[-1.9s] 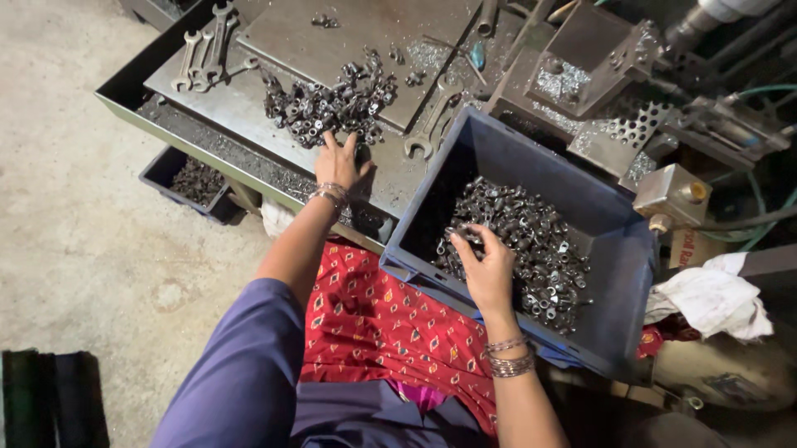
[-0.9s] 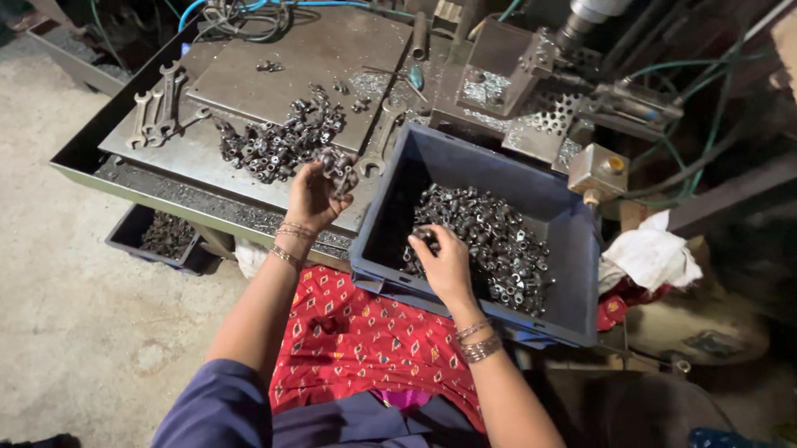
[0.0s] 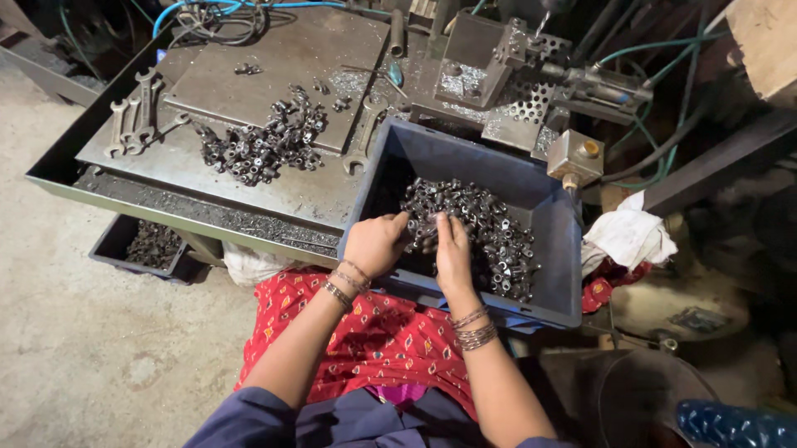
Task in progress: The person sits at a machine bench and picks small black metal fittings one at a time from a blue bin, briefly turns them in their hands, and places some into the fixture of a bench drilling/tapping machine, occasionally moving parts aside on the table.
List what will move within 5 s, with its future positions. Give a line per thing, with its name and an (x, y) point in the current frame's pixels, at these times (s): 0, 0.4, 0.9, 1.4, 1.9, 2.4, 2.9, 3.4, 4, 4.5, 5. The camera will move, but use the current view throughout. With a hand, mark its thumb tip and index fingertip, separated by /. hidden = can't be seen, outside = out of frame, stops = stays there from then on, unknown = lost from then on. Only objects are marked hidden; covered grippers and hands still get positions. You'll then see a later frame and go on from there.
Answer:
handful of black metal fittings: (403, 233) (397, 232) (398, 231) (397, 231) (398, 229) (398, 229) (404, 230) (408, 230) (418, 228) (418, 208) (421, 213)
small black metal fitting: (437, 219) (531, 122) (555, 80) (555, 77) (549, 62) (539, 64) hidden hidden hidden hidden hidden
small black metal fitting: hidden hidden hidden hidden hidden hidden hidden (419, 222) (457, 214) (453, 213) (461, 214)
left hand: (406, 237)/(402, 224) (402, 235)/(398, 215) (395, 238)/(394, 214) (397, 241)/(395, 216) (399, 238)/(395, 216) (400, 237)/(394, 220) (412, 231)/(402, 205) (421, 242)/(409, 201) (425, 240)/(416, 214) (434, 213)/(421, 206) (434, 219)/(418, 206)
right hand: (443, 215)/(431, 222) (543, 102)/(533, 111) (547, 70)/(539, 88) (541, 77)/(545, 60) (553, 54)/(534, 61) (595, 173)/(590, 155) (494, 201)/(495, 180) (425, 237)/(419, 221) (452, 217)/(449, 207) (445, 222)/(450, 200) (462, 208)/(456, 208)

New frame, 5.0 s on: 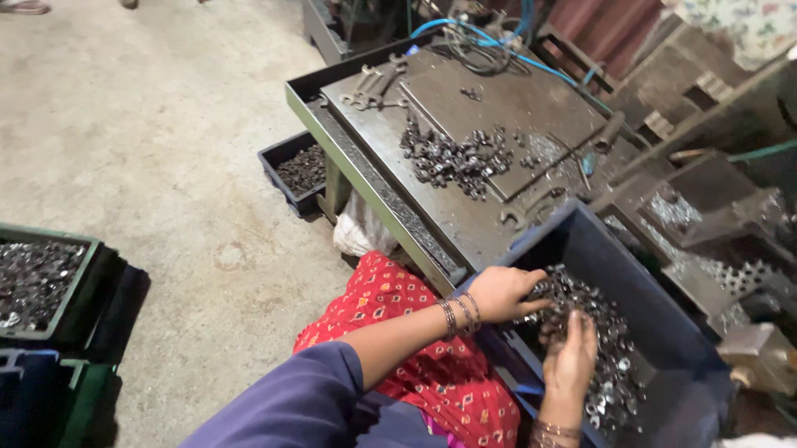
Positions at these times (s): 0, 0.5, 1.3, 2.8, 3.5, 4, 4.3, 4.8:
handful of black metal fittings: (539, 292) (515, 299) (511, 294) (507, 292) (507, 294) (507, 295) (503, 292) (503, 287)
small black metal fitting: (570, 317) (545, 308) (533, 301) (743, 245) (768, 255) (743, 267) (760, 247) (753, 249)
left hand: (550, 306)/(540, 284) (517, 309)/(516, 287) (513, 304)/(509, 285) (508, 303)/(503, 285) (509, 303)/(506, 284) (507, 305)/(506, 285) (502, 303)/(506, 281) (503, 298)/(505, 278)
right hand: (576, 313)/(570, 309) (542, 311)/(534, 304) (521, 303)/(528, 298) (762, 230)/(732, 240) outside/(752, 250) (736, 262)/(743, 250) (778, 233)/(774, 237) (748, 255)/(761, 250)

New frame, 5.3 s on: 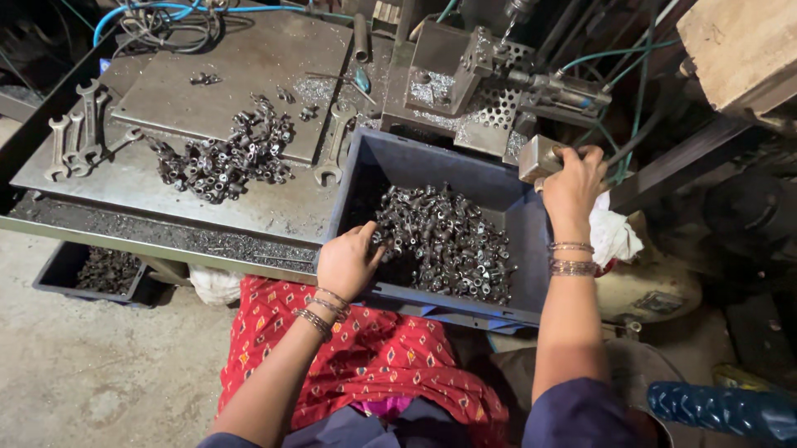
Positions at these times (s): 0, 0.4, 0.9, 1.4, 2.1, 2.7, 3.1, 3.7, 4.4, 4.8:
left hand: (386, 245)/(372, 233) (392, 245)/(384, 222) (396, 262)/(381, 210) (383, 233)/(374, 233) (373, 223)/(365, 208) (382, 231)/(373, 221) (379, 232)/(374, 227) stops
right hand: (550, 177)/(556, 155) (506, 194)/(507, 171) (388, 245)/(390, 239) (397, 240)/(392, 227) (387, 246)/(392, 233) (399, 240)/(390, 242) (395, 241)/(387, 243) (390, 246)/(387, 235) (390, 255)/(387, 232) (387, 255)/(386, 233)

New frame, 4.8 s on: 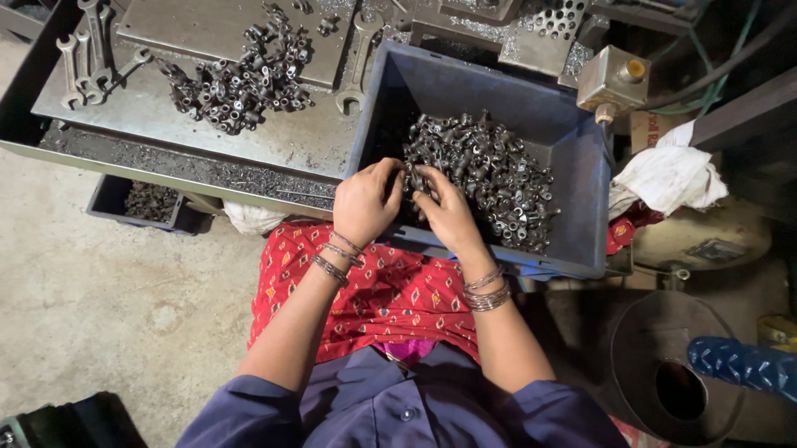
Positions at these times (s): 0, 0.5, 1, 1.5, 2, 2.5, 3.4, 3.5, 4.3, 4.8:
handful of black metal fittings: (394, 182) (399, 184) (398, 182) (402, 183) (401, 185) (403, 178) (394, 162) (393, 161) (340, 166) hidden
small black metal fitting: (411, 172) (554, 8) outside (588, 3) outside outside hidden hidden hidden hidden
small black metal fitting: hidden hidden hidden hidden hidden hidden (412, 176) (412, 178) (449, 180) (446, 184)
left hand: (401, 175)/(399, 169) (402, 180)/(397, 174) (404, 180)/(396, 178) (408, 182)/(398, 179) (406, 183)/(398, 177) (408, 180)/(398, 174) (409, 166)/(392, 136) (412, 173)/(384, 127) (340, 155)/(332, 141) (273, 123)/(238, 90)
right hand: (414, 196)/(413, 171) outside outside outside outside (630, 88)/(649, 52) (395, 209)/(394, 177) (390, 203)/(392, 177) (444, 187)/(441, 173) (443, 192)/(435, 183)

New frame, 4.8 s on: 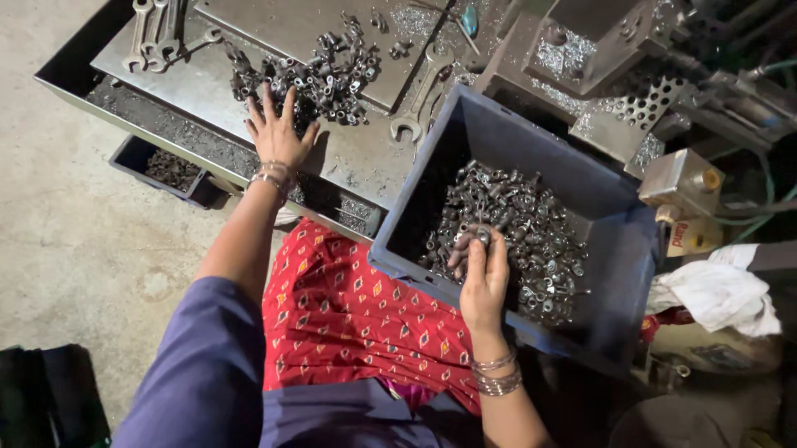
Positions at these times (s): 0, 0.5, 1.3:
handful of black metal fittings: (284, 102) (328, 130) (318, 102)
left hand: (318, 127)/(292, 87) (348, 146)/(332, 115) (297, 67)/(326, 69)

